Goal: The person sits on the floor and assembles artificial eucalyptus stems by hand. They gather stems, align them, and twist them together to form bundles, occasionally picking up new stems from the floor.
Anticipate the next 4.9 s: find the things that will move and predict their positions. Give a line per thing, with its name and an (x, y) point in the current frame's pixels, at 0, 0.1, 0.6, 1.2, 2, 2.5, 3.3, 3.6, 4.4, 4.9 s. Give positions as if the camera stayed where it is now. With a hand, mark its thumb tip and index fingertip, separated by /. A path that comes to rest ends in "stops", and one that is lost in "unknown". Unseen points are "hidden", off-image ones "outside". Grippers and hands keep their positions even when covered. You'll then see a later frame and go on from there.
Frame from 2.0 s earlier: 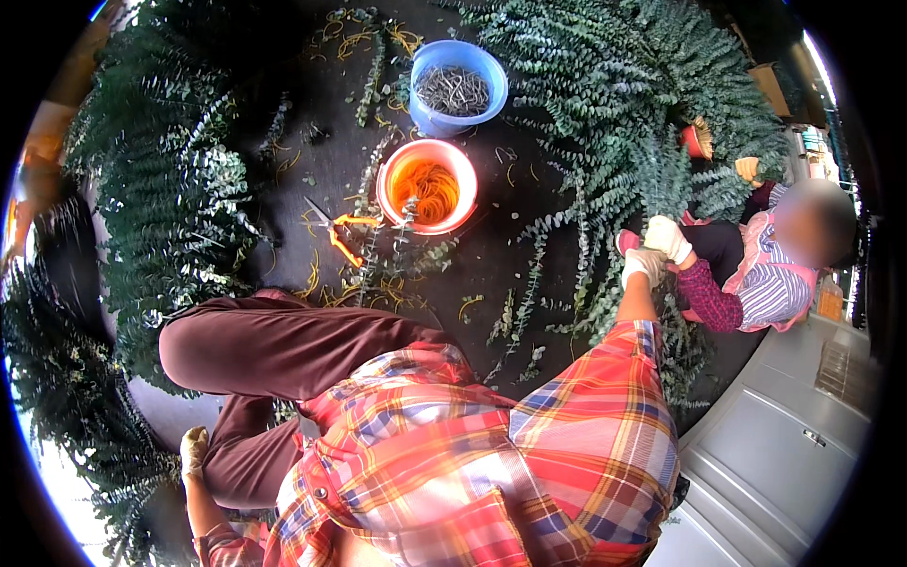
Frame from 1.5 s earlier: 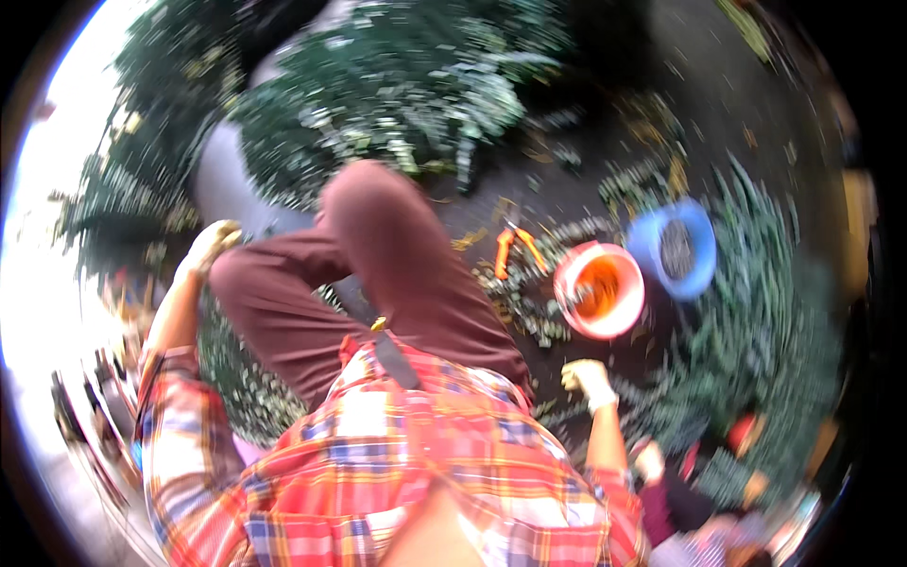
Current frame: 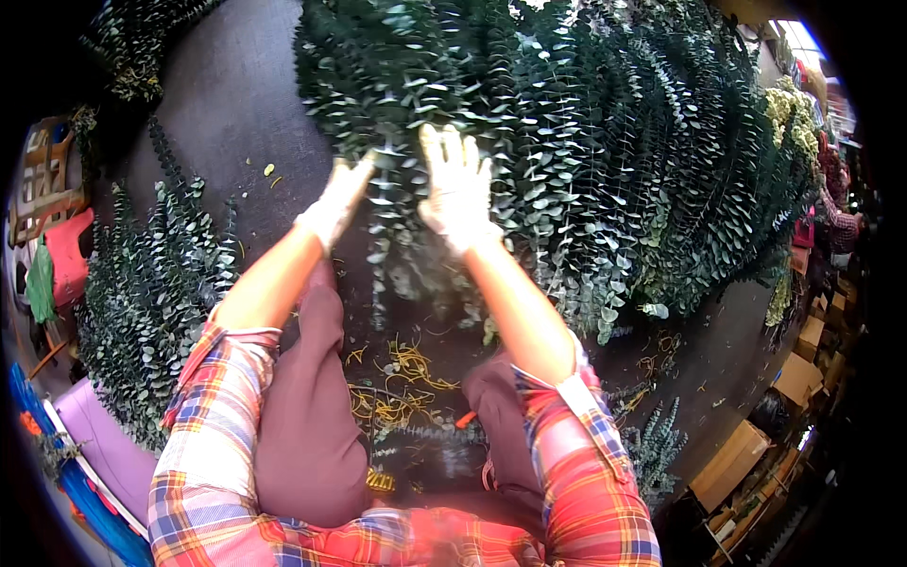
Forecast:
bunch of eucalyptus stems: hidden hidden hidden (354, 250) (291, 278) (302, 265) (290, 282) (290, 284) (289, 269) (284, 271)
large pile of eucalyptus stems: (510, 149) (516, 148) (500, 149) (395, 149) stops
curved eucalyptus stem: hidden hidden hidden (301, 187) (301, 187) (294, 217) (299, 204) stops
left hand: (368, 148)/(356, 140) (399, 153)/(392, 139) (410, 199)/(409, 190) (344, 242)/(346, 241) (275, 236)/(296, 230) (291, 247)/(325, 239) (277, 238)/(302, 229) (279, 240)/(301, 234) (257, 230)/(298, 226) (292, 261)/(310, 255)
right hand: (433, 193)/(428, 127) (456, 195)/(449, 131) (514, 214)/(517, 148) (418, 178)/(442, 148) (325, 231)/(335, 186) (324, 296)/(309, 267) (345, 196)/(345, 164) (370, 194)/(377, 162) (378, 332)/(357, 308) (375, 349)/(359, 320)

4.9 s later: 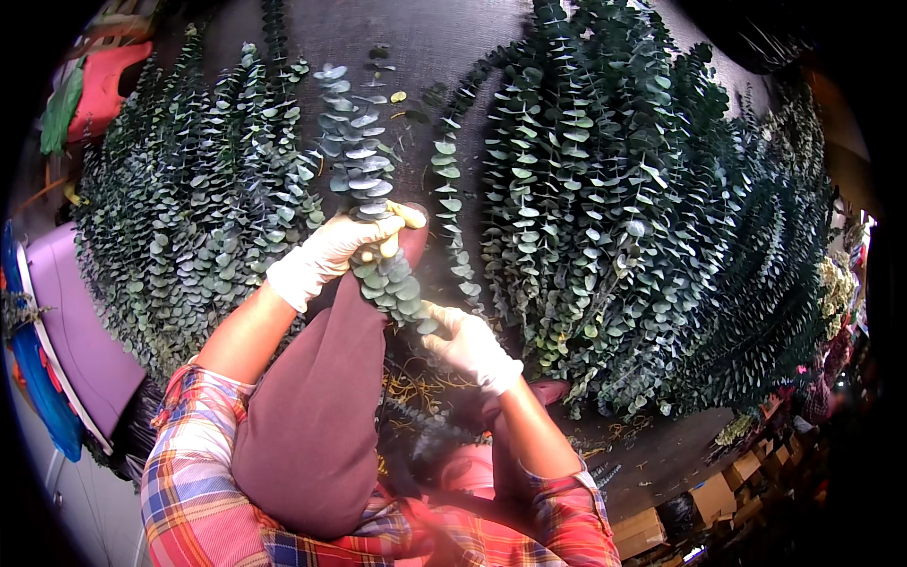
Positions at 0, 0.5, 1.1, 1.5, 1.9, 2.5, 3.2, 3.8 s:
bunch of eucalyptus stems: (371, 220) (366, 224) (374, 222) (371, 222) (366, 231) (371, 224) (369, 241) (368, 235)
curved eucalyptus stem: (448, 181) (451, 182) (404, 212) (386, 205) hidden hidden hidden hidden
left hand: (399, 222)/(414, 220) (391, 219)/(413, 209) (388, 229)/(419, 202) (382, 231)/(411, 211) (381, 223)/(408, 204) (387, 209)/(409, 191) (374, 225)/(405, 214) (372, 187)/(400, 189)
right hand: (429, 338)/(423, 301) (448, 195)/(472, 169) (433, 288)/(412, 262) (427, 288)/(412, 253) (476, 181)/(508, 151) (428, 263)/(418, 223) (488, 202)/(498, 175) (490, 210)/(500, 179)

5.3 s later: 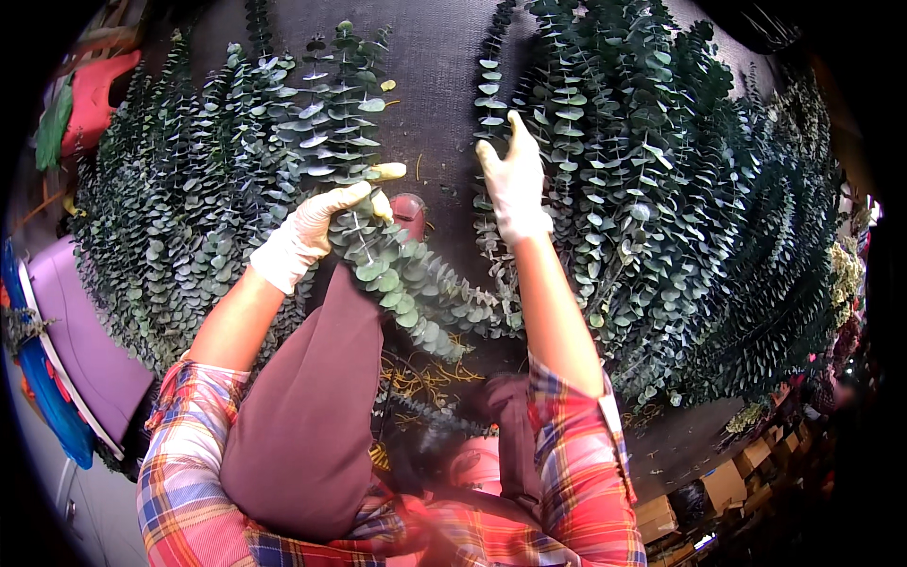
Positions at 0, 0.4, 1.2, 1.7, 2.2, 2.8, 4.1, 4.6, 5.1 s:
bunch of eucalyptus stems: (361, 224) (353, 211) (368, 188) (367, 189) (363, 194) (362, 215) (368, 213) (365, 206) (369, 213)
thin eucalyptus stem: hidden (479, 155) (479, 155) (479, 155) (479, 155) (463, 161) (452, 169) hidden hidden
left hand: (361, 185)/(396, 173) (361, 187)/(392, 169) (387, 246)/(412, 205) (374, 239)/(402, 204) (375, 223)/(400, 198) (364, 184)/(394, 176) (386, 201)/(407, 183) (378, 209)/(394, 197) (380, 199)/(406, 174)
right hand: (484, 145)/(518, 116) (469, 193)/(467, 146) (389, 215)/(428, 150) (401, 204)/(403, 178) (389, 188)/(398, 154) (462, 181)/(464, 141) (462, 186)/(469, 156) (402, 189)/(401, 156) (503, 151)/(537, 113)

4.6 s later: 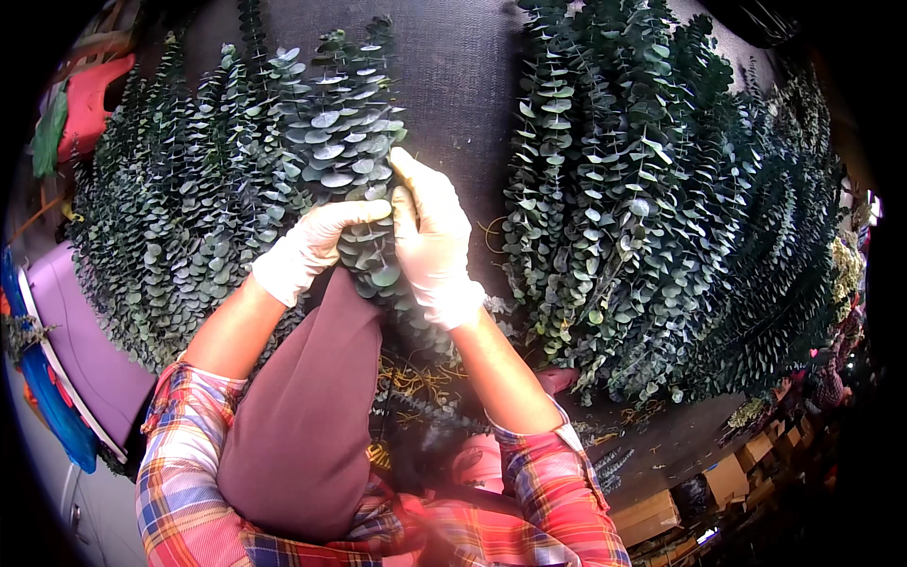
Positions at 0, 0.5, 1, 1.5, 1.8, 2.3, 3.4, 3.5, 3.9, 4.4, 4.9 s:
bunch of eucalyptus stems: (361, 206) (365, 213) (366, 215) (361, 197) (367, 193) (365, 191) (387, 204) (387, 205) (403, 227) (363, 221) (319, 194)
left hand: (375, 209)/(391, 196) (376, 199)/(403, 172) (370, 192)/(395, 171) (369, 195)/(395, 172) (376, 205)/(401, 182) (383, 242)/(412, 196) (399, 265)/(430, 218) (402, 269)/(433, 221) (399, 277)/(437, 229) (353, 193)/(381, 168) (294, 175)/(355, 133)
right hand: (398, 188)/(396, 155) (501, 147)/(535, 108) (500, 191)/(495, 164) (452, 324)/(447, 289) (437, 315)/(462, 278) (393, 257)/(399, 217) (513, 55)/(498, 38) (513, 60)/(496, 40) outside (522, 92)/(554, 57) (424, 241)/(404, 192)

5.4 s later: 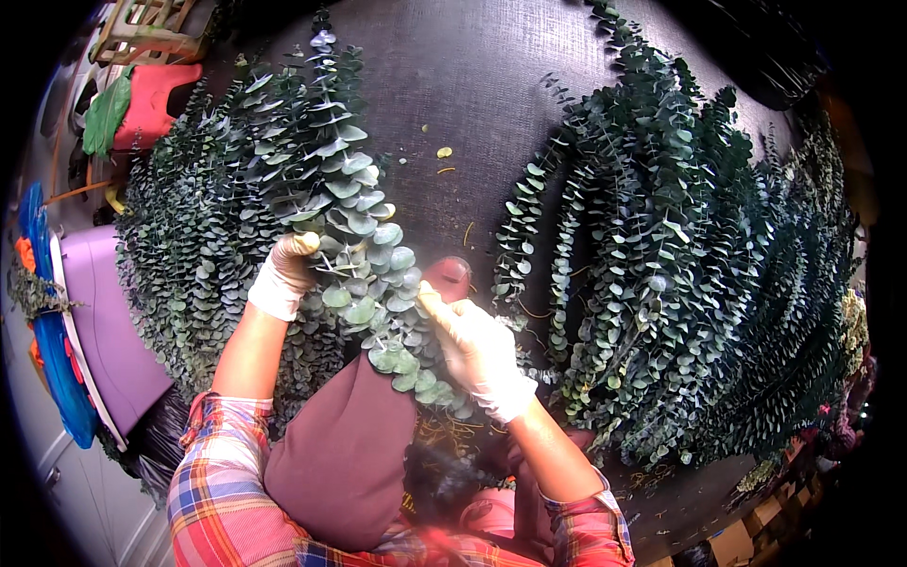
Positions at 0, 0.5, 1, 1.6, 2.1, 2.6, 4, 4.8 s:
bunch of eucalyptus stems: (354, 248) (367, 252) (369, 241) (362, 228) (353, 217) (369, 239) (366, 231) (373, 246)
left hand: (310, 242)/(372, 179) (335, 200)/(367, 176) (353, 198)/(383, 180) (355, 210)/(392, 178) (357, 229)/(377, 209) (370, 221)/(387, 182) (354, 236)/(386, 199) (343, 235)/(364, 220)
right hand: (440, 327)/(422, 291) (537, 206)/(558, 190) (545, 214)/(569, 181) (443, 301)/(414, 244) (397, 301)/(397, 277) (518, 205)/(529, 163) (537, 193)/(550, 174) (396, 145)/(397, 111)

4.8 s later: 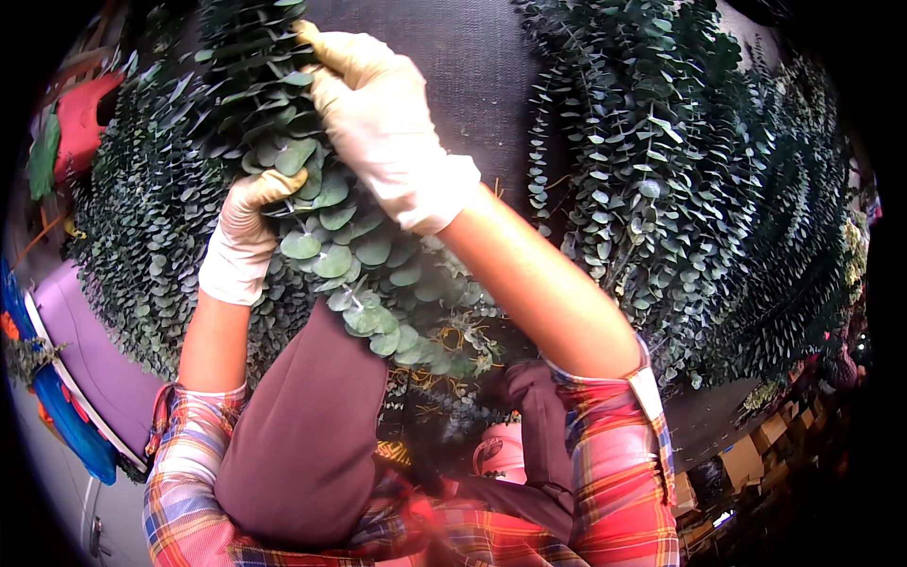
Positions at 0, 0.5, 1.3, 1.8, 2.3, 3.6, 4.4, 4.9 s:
bunch of eucalyptus stems: (305, 191) (310, 195) (291, 155) outside outside outside (556, 556) (464, 511)
left hand: (272, 188)/(294, 164) (276, 182)/(299, 139) (349, 267)/(360, 177) outside outside outside (506, 560)/(527, 548) (510, 551)/(538, 522)
right hand: (304, 71)/(302, 34) (533, 102)/(558, 79) (387, 359)/(405, 281) outside outside outside (544, 561)/(562, 563) (453, 504)/(455, 505)

